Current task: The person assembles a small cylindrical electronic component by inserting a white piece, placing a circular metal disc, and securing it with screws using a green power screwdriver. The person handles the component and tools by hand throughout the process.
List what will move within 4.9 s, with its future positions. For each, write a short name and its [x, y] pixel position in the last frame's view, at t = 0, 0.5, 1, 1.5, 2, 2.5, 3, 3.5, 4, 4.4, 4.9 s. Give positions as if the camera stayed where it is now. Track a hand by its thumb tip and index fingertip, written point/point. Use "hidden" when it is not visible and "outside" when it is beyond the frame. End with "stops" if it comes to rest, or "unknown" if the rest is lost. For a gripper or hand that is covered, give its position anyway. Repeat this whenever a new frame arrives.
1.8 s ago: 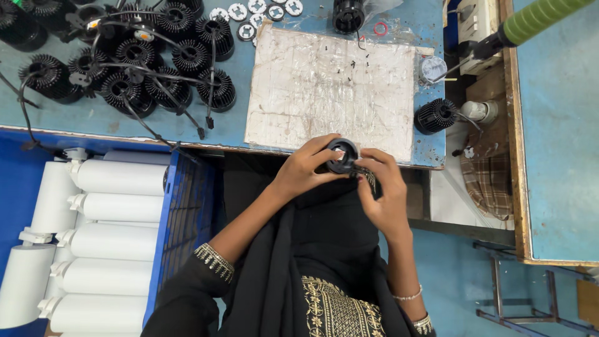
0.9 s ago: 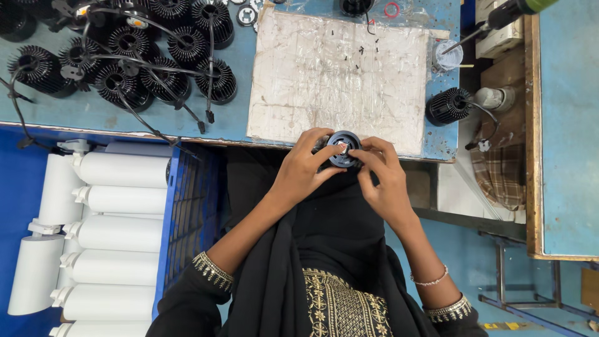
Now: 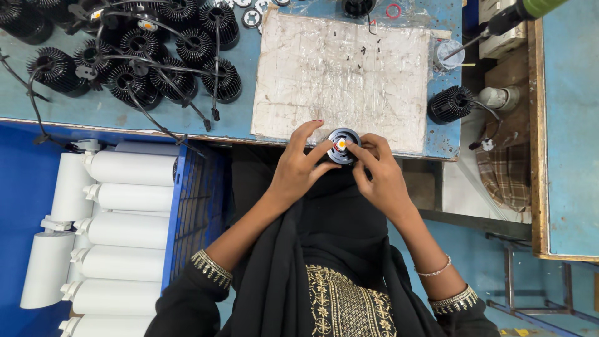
left hand: [337, 167]/[333, 141] [335, 164]/[335, 141] [332, 163]/[336, 140] [335, 164]/[337, 140] [327, 161]/[336, 144] [325, 155]/[332, 144] [325, 158]/[333, 141] [328, 163]/[346, 139] [330, 160]/[344, 138] stops
right hand: [357, 162]/[348, 143] [355, 160]/[349, 144] [355, 159]/[349, 146] [354, 157]/[351, 146] [356, 157]/[351, 146] [356, 157]/[351, 145] [357, 156]/[351, 145] [360, 150]/[353, 139] [360, 156]/[354, 142] [355, 163]/[354, 142] [346, 164]/[355, 140]

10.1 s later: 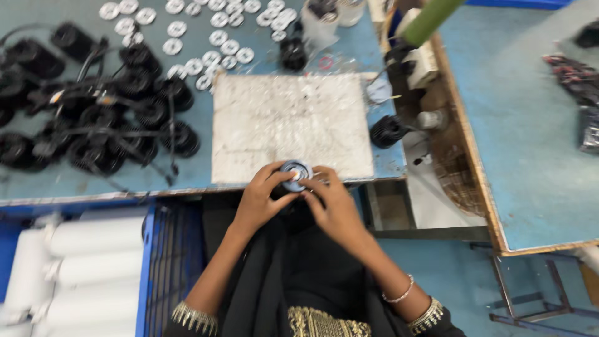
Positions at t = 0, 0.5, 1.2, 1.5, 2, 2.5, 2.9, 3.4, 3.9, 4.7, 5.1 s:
left hand: [296, 196]/[291, 173] [296, 198]/[292, 176] [295, 193]/[288, 168] [294, 193]/[287, 167] [294, 192]/[287, 169] [294, 193]/[288, 172] [295, 193]/[291, 163] [303, 198]/[298, 161] stops
right hand: [304, 194]/[303, 179] [300, 199]/[302, 176] [302, 191]/[306, 171] [301, 194]/[307, 173] [301, 193]/[306, 173] [302, 193]/[307, 175] [302, 193]/[307, 173] [309, 200]/[310, 177] [329, 129]/[325, 129] stops

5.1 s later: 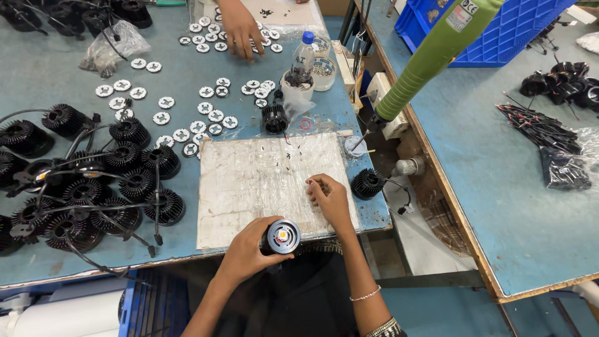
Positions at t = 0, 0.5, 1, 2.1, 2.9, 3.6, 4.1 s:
small white round holder disc: [229, 123] [229, 123] [226, 128] [305, 201] [301, 203] [274, 251] [273, 250]
left hand: [292, 256]/[280, 218] [289, 262]/[278, 222] [287, 268]/[277, 229] [290, 265]/[279, 226] stops
right hand: [312, 183]/[307, 183] [278, 192]/[279, 165] [225, 138]/[227, 126] [318, 194]/[315, 194] [301, 210]/[310, 195] [285, 263]/[287, 237] [285, 258]/[287, 238]

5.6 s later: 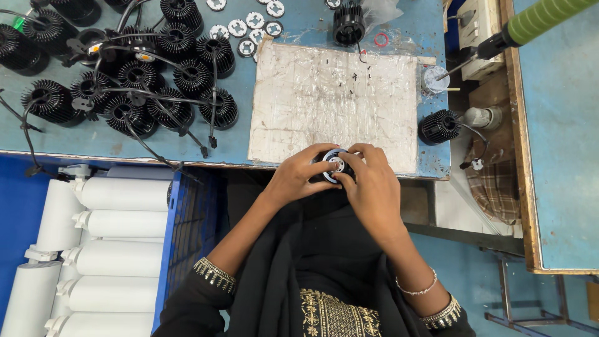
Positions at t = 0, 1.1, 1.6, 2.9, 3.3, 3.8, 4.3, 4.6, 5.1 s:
right hand: [336, 175]/[342, 155] [337, 176]/[345, 163] [338, 173]/[346, 164] [338, 172]/[353, 162] [340, 173]/[350, 159] [339, 170]/[348, 162] [341, 169]/[351, 157] [364, 187]/[358, 146] [334, 188]/[341, 149]

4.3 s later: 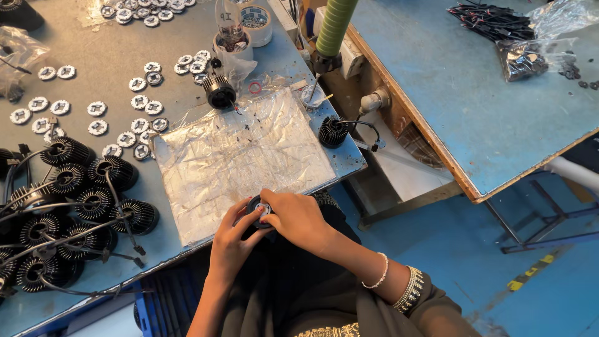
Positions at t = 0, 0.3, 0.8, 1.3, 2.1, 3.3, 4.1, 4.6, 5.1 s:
small white round holder disc: [264, 211] [263, 211] [262, 217] [262, 219] [261, 221] [263, 222] [263, 224] [264, 224] [267, 228]
left hand: [269, 230]/[261, 207] [270, 232]/[261, 208] [268, 239]/[258, 213] [268, 240]/[261, 219] [269, 239]/[263, 220] [267, 240]/[261, 221] [266, 241]/[259, 221] [268, 243]/[261, 225] [270, 244]/[267, 228]
right hand: [261, 218]/[266, 204] [288, 223]/[260, 194] [269, 236]/[256, 200] [268, 239]/[254, 203] [276, 230]/[263, 208] [276, 232]/[271, 213] [275, 236]/[270, 217] [280, 232]/[259, 204] [278, 234]/[250, 216]

